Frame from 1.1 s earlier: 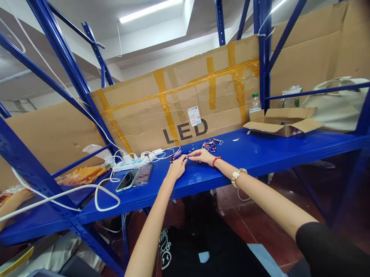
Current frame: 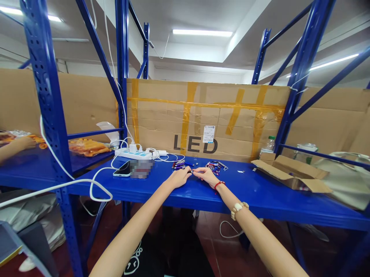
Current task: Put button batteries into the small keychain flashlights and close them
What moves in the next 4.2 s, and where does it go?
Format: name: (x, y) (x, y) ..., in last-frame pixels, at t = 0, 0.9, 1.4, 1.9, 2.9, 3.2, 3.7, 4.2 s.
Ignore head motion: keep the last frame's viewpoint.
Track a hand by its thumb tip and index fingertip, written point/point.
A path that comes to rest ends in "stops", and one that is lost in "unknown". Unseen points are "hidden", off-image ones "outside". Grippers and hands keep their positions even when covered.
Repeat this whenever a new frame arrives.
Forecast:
black mini flashlight body: (190, 172) (191, 173) (191, 173) (191, 172) (188, 166) (187, 165) stops
left hand: (190, 173)/(191, 172) (191, 174)/(192, 173) (191, 174)/(192, 173) (194, 176)/(192, 174) (192, 164)/(191, 166) (189, 162)/(188, 165) (188, 164)/(187, 169) (190, 168)/(190, 167)
right hand: (192, 173)/(191, 172) (193, 173)/(196, 175) (192, 172)/(196, 176) (190, 173)/(197, 178) (197, 172)/(194, 168) (193, 168)/(189, 160) (190, 164)/(187, 163) (191, 163)/(188, 164)

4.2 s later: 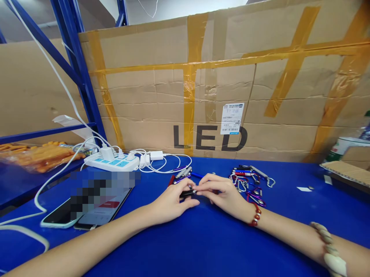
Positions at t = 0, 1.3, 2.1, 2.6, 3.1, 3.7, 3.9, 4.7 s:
black mini flashlight body: (187, 193) (194, 200) (192, 193) (189, 189) (182, 180) (180, 179) hidden hidden
black keychain flashlight with carabiner: (244, 168) (244, 168) (244, 168) (244, 168) (244, 168) (245, 167) (246, 167) (227, 165)
left hand: (198, 200)/(198, 194) (196, 202)/(201, 204) (196, 195)/(199, 195) (196, 190)/(196, 190) (192, 180)/(191, 180) (185, 173)/(187, 177) (185, 173)/(187, 177) (184, 172)/(185, 179)
right hand: (200, 191)/(193, 191) (203, 202)/(205, 210) (197, 199)/(205, 199) (199, 190)/(197, 187) (202, 190)/(195, 182) (238, 160)/(234, 160) (247, 163)/(247, 165) (236, 155)/(235, 158)

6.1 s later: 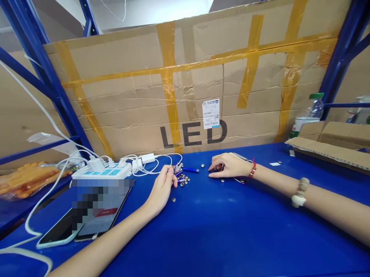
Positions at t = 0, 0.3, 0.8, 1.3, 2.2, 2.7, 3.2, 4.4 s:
black mini flashlight body: hidden hidden (168, 182) (166, 180) (175, 180) (176, 184) (175, 184) (173, 181)
black end cap with carabiner: (213, 172) (207, 171) (209, 170) (212, 171) (182, 184) (178, 199) (170, 196) (178, 188)
left hand: (173, 168)/(176, 174) (173, 167)/(175, 175) (165, 164)/(174, 180) (163, 164)/(171, 177) (187, 179)/(181, 182) (191, 187)/(183, 186) (185, 186)/(180, 186) (184, 177)/(177, 184)
right hand: (210, 176)/(211, 173) (208, 174)/(210, 173) (208, 174)/(206, 170) (209, 176)/(208, 171) (189, 181)/(185, 178) (186, 185)/(181, 182) (184, 197)/(180, 182) (187, 191)/(182, 190)

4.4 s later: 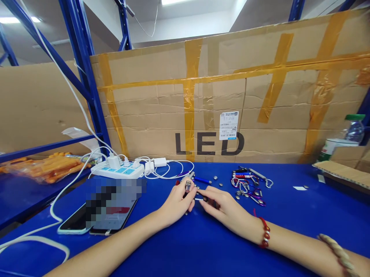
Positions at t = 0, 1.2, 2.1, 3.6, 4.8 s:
black mini flashlight body: (187, 189) (192, 195) (197, 196) (197, 192) (194, 182)
black end cap with carabiner: (205, 199) (209, 200) (210, 189) (209, 189) hidden
left hand: (199, 187)/(192, 193) (202, 193)/(194, 199) (206, 198)/(204, 195) (202, 195)/(199, 196) (197, 186)/(194, 181)
right hand: (201, 202)/(195, 200) (205, 200)/(204, 210) (207, 190)/(197, 186) (204, 189)/(195, 182) (219, 170)/(210, 170)

